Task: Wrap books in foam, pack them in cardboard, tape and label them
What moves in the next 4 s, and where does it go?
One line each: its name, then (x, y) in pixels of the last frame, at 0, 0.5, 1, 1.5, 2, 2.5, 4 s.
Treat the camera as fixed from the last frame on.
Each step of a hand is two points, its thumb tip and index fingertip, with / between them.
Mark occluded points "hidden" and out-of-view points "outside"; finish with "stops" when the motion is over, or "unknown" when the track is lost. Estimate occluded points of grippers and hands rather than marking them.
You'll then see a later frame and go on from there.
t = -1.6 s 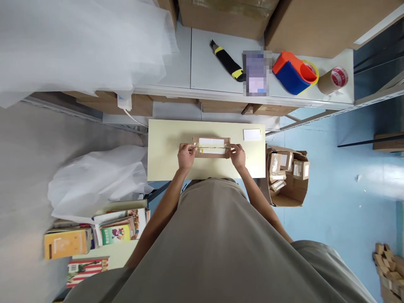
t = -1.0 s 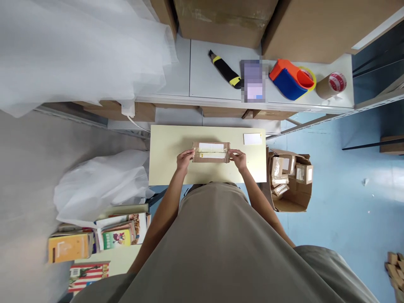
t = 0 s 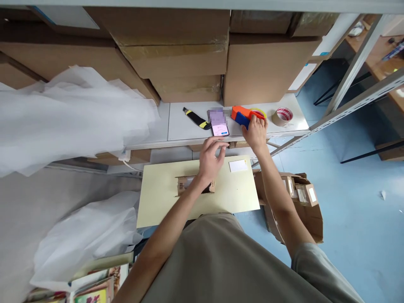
orange and blue tape dispenser: (246, 117) (236, 139) (191, 181) (172, 201) (170, 210) (175, 213) (170, 192)
left hand: (223, 146)/(227, 147) (218, 172)/(220, 170) (185, 200)/(184, 198) (138, 198)/(151, 192) (149, 198)/(157, 199) (164, 200)/(172, 202) (184, 190)/(183, 186)
right hand: (245, 125)/(249, 115) (230, 147)/(236, 145) (185, 193)/(191, 185) (168, 215)/(182, 204) (166, 218)/(179, 210) (168, 217)/(187, 216) (166, 196)/(182, 195)

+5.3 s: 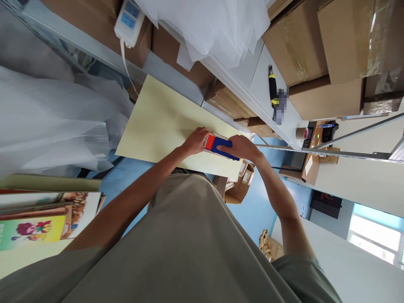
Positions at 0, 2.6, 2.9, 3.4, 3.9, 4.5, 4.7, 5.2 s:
orange and blue tape dispenser: (220, 146) (228, 147) (233, 151) (230, 149) (229, 147) (230, 147) (243, 152) (247, 157)
right hand: (215, 148)/(229, 152) (224, 148)/(236, 152) (226, 151)/(236, 153) (225, 150)/(231, 146) (226, 146)/(226, 144) (228, 147)/(227, 145) (241, 152)/(240, 150) (245, 156)/(246, 155)

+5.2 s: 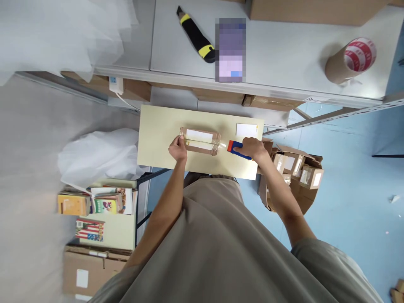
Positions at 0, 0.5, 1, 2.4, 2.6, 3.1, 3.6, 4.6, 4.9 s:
small cardboard parcel: (200, 141) (199, 140) (199, 140) (200, 142) (200, 141) (201, 142) (201, 139) (192, 144) (189, 141)
orange and blue tape dispenser: (240, 149) (229, 146) (233, 151) (282, 53) stops
left hand: (181, 136)/(185, 139) (180, 136)/(183, 138) (179, 136)/(181, 137) (180, 136)/(175, 131) (184, 141)/(181, 136) (183, 140)/(184, 145) (179, 150)/(181, 146) (174, 133)/(180, 130) (196, 122)/(205, 118)
right hand: (234, 149)/(243, 147) (226, 147)/(227, 148) (229, 153)/(227, 152) (228, 132)/(238, 121) (209, 149)/(216, 143) (215, 147)/(215, 145) (215, 157)/(215, 151) (241, 132)/(251, 120) (271, 83)/(287, 54)

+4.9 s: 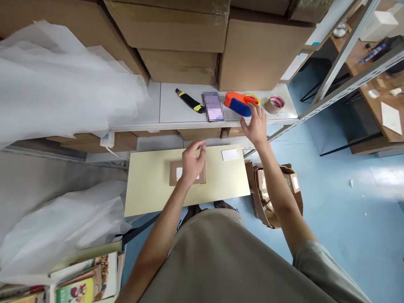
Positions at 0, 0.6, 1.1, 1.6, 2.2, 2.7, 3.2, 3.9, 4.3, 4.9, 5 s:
small cardboard parcel: (187, 173) (187, 173) (187, 173) (187, 173) (187, 173) (187, 173) (187, 173) (187, 173) (189, 174) (193, 177) (194, 178)
orange and blue tape dispenser: (242, 104) (242, 115) (226, 169) (217, 187) (219, 193) (232, 194) (231, 187) (229, 179) (230, 177) (225, 186) (227, 187)
left hand: (203, 146)/(208, 143) (233, 157)/(236, 155) (224, 184)/(224, 183) (203, 180)/(205, 179) (209, 186)/(209, 188) (204, 197)/(204, 199) (198, 187)/(198, 186) (190, 184)/(197, 185) unknown
right hand: (241, 117)/(245, 104) (241, 124)/(243, 120) (225, 176)/(220, 173) (218, 195)/(220, 188) (222, 202)/(223, 194) (233, 199)/(241, 194) unknown

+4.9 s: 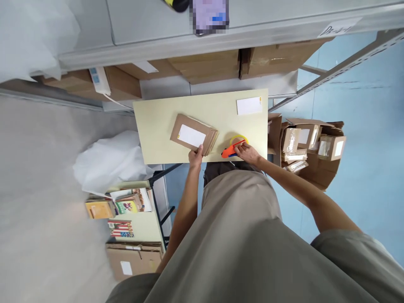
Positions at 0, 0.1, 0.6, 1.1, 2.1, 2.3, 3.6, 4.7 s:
small cardboard parcel: (193, 136) (195, 136) (197, 135) (191, 134) (192, 141) (189, 142) (188, 143) (183, 153)
orange and blue tape dispenser: (235, 147) (237, 149) (236, 121) (235, 126) (231, 134) (221, 143) (225, 135) outside
left hand: (203, 144)/(203, 149) (204, 143)/(204, 149) (205, 145)/(203, 150) (195, 131)/(180, 124) (209, 140)/(191, 124) (208, 147)/(199, 129) (207, 155)/(210, 140) (261, 71)/(265, 18)
right hand: (238, 152)/(234, 149) (243, 151)/(238, 148) (240, 127)/(236, 121) unknown

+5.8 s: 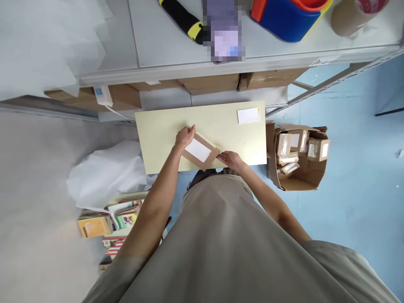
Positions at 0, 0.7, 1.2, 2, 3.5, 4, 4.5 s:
small cardboard parcel: (199, 150) (204, 142) (207, 142) (214, 126) (210, 132) stops
white shipping label: (248, 115) (248, 115) (248, 115) (248, 115) (246, 116) (247, 113) (238, 113)
left hand: (195, 126)/(193, 132) (194, 141)/(194, 139) (194, 142)/(195, 142) (198, 143)/(196, 139) unknown
right hand: (221, 148)/(218, 154) (232, 137)/(231, 142) (231, 141)/(229, 148) (231, 139)/(232, 134) (256, 118)/(255, 118) (260, 112)/(255, 116) (245, 113)/(241, 118)

